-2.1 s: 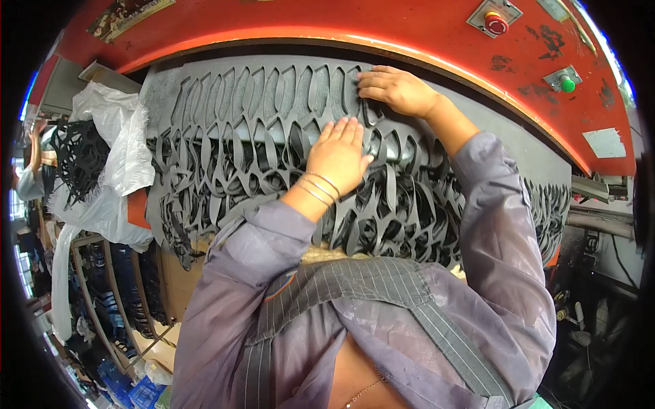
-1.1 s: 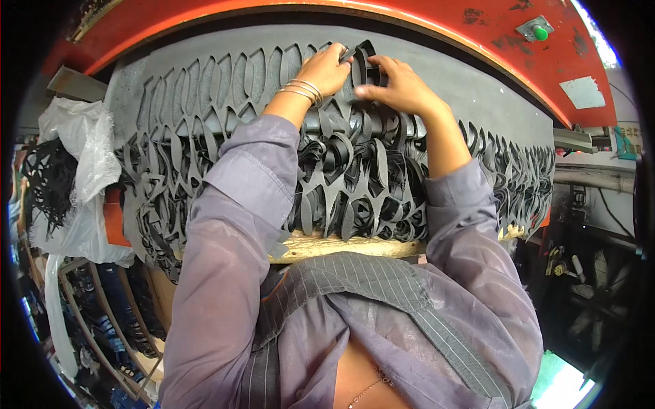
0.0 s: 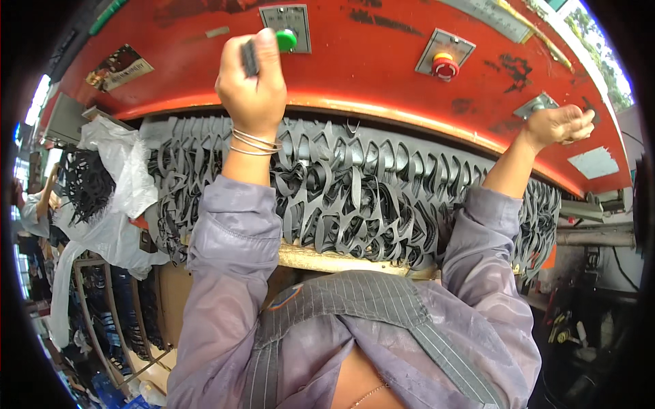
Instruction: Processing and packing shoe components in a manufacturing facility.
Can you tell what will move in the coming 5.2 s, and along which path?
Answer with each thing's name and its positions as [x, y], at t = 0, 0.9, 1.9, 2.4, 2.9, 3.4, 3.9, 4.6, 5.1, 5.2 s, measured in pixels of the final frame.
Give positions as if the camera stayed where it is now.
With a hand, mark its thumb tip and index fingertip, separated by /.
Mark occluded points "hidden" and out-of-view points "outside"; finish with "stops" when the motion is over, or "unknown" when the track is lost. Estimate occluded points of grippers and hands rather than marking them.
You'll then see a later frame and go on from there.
leaf-shaped metal cutting die: [352, 127] hidden [351, 113] [365, 104] [362, 104] [361, 103] [361, 102] hidden hidden hidden
bundle of gray cut pieces: [250, 58] [331, 220] [341, 118] [348, 102] [353, 106] [350, 98] [335, 89] [291, 36] [205, 161] [217, 170]
yellowish sliding cutting board: [343, 263] [424, 235] [323, 231] [323, 231] [323, 231] [323, 231] [323, 231] [323, 231] [318, 223] [318, 222]
gray sheet with cutouts: [343, 184] [425, 172] [348, 165] [348, 165] [348, 165] [348, 165] [348, 165] [348, 165] [334, 166] [334, 163]
left hand: [276, 35]/[269, 48] [341, 219]/[327, 222] [359, 119]/[344, 109] [353, 113]/[339, 104] [348, 113]/[348, 101] [351, 106]/[348, 91] [342, 93]/[333, 85] [310, 35]/[278, 34] [195, 147]/[199, 148] [205, 151]/[205, 148]
right hand: [574, 108]/[587, 108] [356, 242]/[362, 230] [360, 139]/[354, 126] [376, 114]/[368, 97] [365, 134]/[363, 98] [364, 134]/[361, 97] [363, 132]/[361, 97] [520, 60]/[548, 67] [372, 237]/[378, 221] [373, 234]/[379, 220]

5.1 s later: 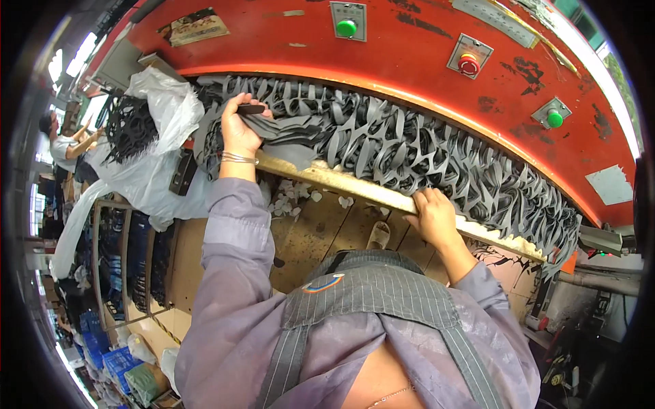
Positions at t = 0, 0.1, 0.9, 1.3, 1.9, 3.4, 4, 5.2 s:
leaf-shaped metal cutting die: hidden hidden [402, 129] [414, 145] [422, 125] hidden hidden [435, 170]
bundle of gray cut pieces: [252, 109] [263, 121] [341, 131] [384, 140] [410, 170] [354, 183] [364, 257] [408, 207]
yellowish sliding cutting board: [358, 189] [357, 188] [367, 244] [367, 244] [367, 244] [367, 244] [367, 278] [352, 286]
gray sheet with cutouts: [379, 143] [378, 141] [392, 186] [392, 186] [392, 186] [392, 186] [383, 207] [393, 228]
left hand: [245, 94]/[248, 96] [254, 100]/[255, 98] [388, 170]/[394, 156] [403, 146]/[398, 134] [400, 174]/[403, 160] [368, 188]/[351, 173] [367, 263]/[356, 249] [400, 216]/[404, 197]
right hand: [409, 217]/[418, 200] [410, 215]/[418, 201] [414, 128]/[400, 121] [409, 168]/[415, 150] [413, 134]/[426, 121] [439, 220]/[447, 205] [386, 278]/[390, 263] [441, 179]/[440, 177]

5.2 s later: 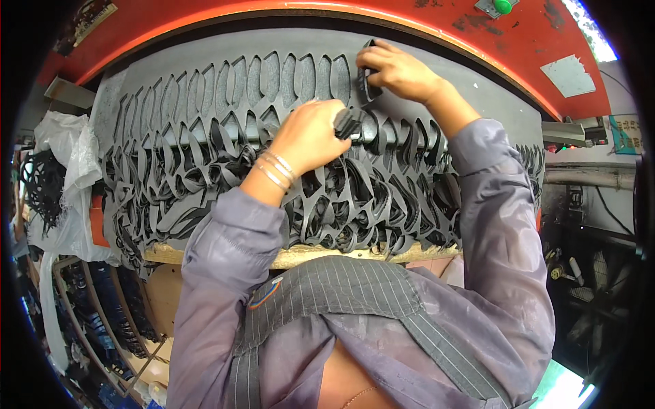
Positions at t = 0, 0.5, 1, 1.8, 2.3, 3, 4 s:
leaf-shaped metal cutting die: [367, 76] [363, 79] [362, 79] hidden hidden [396, 108] [381, 122]
bundle of gray cut pieces: [347, 124] [357, 124] [349, 114] [308, 229] [320, 250] [344, 164] [350, 123]
yellowish sliding cutting board: [322, 254] [322, 254] [322, 254] [336, 251] [342, 243] [322, 289] [322, 289]
gray sheet with cutouts: [333, 158] [333, 158] [333, 158] [335, 162] [335, 150] [344, 188] [344, 188]
left hand: [340, 137]/[338, 114] [349, 139]/[346, 120] [344, 125]/[340, 107] [306, 237]/[300, 221] [323, 264]/[309, 249] [356, 180]/[346, 162] [357, 137]/[350, 101]
right hand: [378, 83]/[376, 82] [366, 114]/[362, 66] [372, 115]/[371, 63] [385, 243]/[392, 227] [367, 266]/[367, 247] [389, 142]/[403, 110] [373, 165]/[387, 116]

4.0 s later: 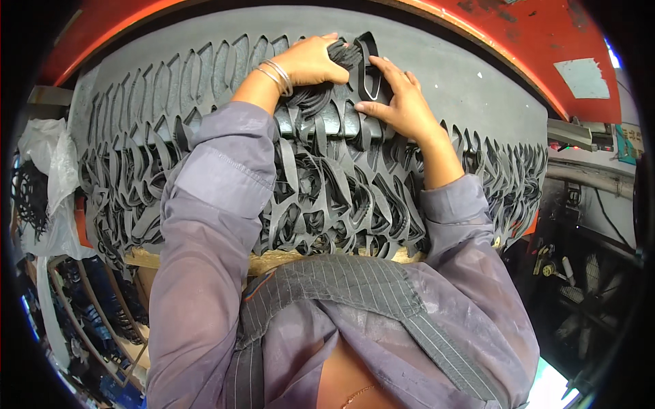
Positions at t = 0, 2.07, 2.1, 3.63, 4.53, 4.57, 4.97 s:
leaf-shaped metal cutting die: [367, 67] [363, 115] [363, 115] [373, 83] [369, 84] [369, 84] [366, 99]
bundle of gray cut pieces: [333, 66] [316, 207] [331, 194] [343, 137] [352, 142] [352, 141] [160, 56]
left hand: [339, 77]/[334, 48] [313, 234]/[306, 209] [325, 220]/[317, 193] [340, 155]/[337, 127] [344, 158]/[344, 134] [344, 159]/[345, 134] [200, 44]/[174, 39]
right hand: [358, 109]/[374, 59] [350, 198]/[359, 174] [354, 163]/[370, 137] [378, 106]/[368, 83] [369, 128]/[365, 67] [368, 128]/[365, 66] [468, 81]/[500, 54]

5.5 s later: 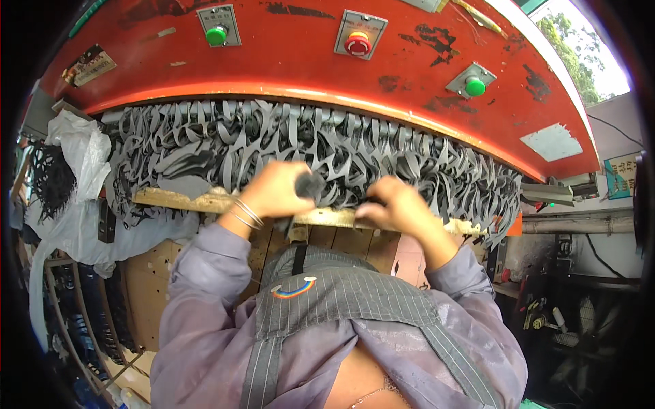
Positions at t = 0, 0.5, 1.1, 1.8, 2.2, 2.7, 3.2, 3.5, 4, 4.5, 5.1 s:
leaf-shaped metal cutting die: hidden hidden [389, 154] [341, 262] hidden hidden hidden hidden hidden hidden [324, 266]
bundle of gray cut pieces: [308, 187] [323, 223] [364, 203] [309, 275] [199, 320] [178, 306] [187, 307] [186, 308] [186, 305] [177, 296] [190, 288]
bundle of gray cut pieces: [187, 166] [187, 166] [187, 166] [187, 166] [187, 166] [195, 234] [203, 221] [224, 209] [218, 242] [250, 182] [199, 294]
yellowish sliding cutting board: [333, 217] [341, 234] [233, 266] stops
gray sheet with cutouts: [327, 153] [328, 167] [163, 221] stops
left hand: [308, 198]/[305, 178] [321, 240]/[312, 221] [359, 212]/[356, 190] [322, 281]/[301, 266] [200, 315]/[193, 304] [172, 299]/[174, 285] [181, 303]/[184, 290] [177, 303]/[181, 289] [179, 300]/[183, 286] [170, 289]/[173, 272] [194, 310]/[203, 275]
right hand: [368, 207]/[379, 190] [364, 249]/[368, 233] [397, 152]/[394, 140] [365, 274]/[357, 262] [219, 280]/[211, 242] [210, 255]/[199, 205] [213, 244]/[215, 210] [224, 237]/[217, 210] [229, 254]/[210, 232] [227, 224]/[224, 191] [206, 318]/[208, 281]

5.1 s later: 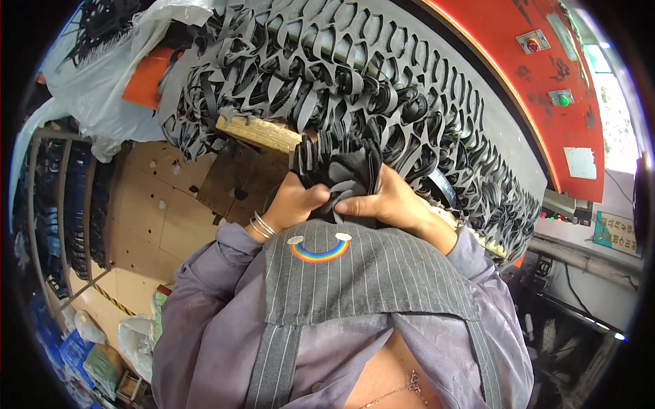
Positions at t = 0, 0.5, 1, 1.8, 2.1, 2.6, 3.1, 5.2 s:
leaf-shaped metal cutting die: [442, 187] [442, 187] [442, 187] [317, 265] [278, 286] [266, 355] [266, 363] [266, 363]
bundle of gray cut pieces: [317, 167] [276, 154] [362, 245] [376, 293] [335, 334] [367, 341] [344, 320] [381, 346]
bundle of gray cut pieces: [351, 172] [296, 152] [367, 242] [375, 291] [334, 331] [367, 341] hidden [377, 343]
left hand: [328, 193]/[332, 157] [299, 192]/[291, 149] [372, 278]/[365, 235] [395, 302]/[383, 289] [360, 335]/[346, 328] [375, 336]/[357, 336] [338, 316]/[332, 311] [398, 345]/[381, 350]
right hand: [340, 207]/[339, 165] [279, 202]/[285, 149] [385, 280]/[376, 246] [454, 109]/[451, 80] [276, 283]/[280, 279] [271, 345]/[268, 341] [186, 339]/[185, 334] [362, 350]/[365, 348]

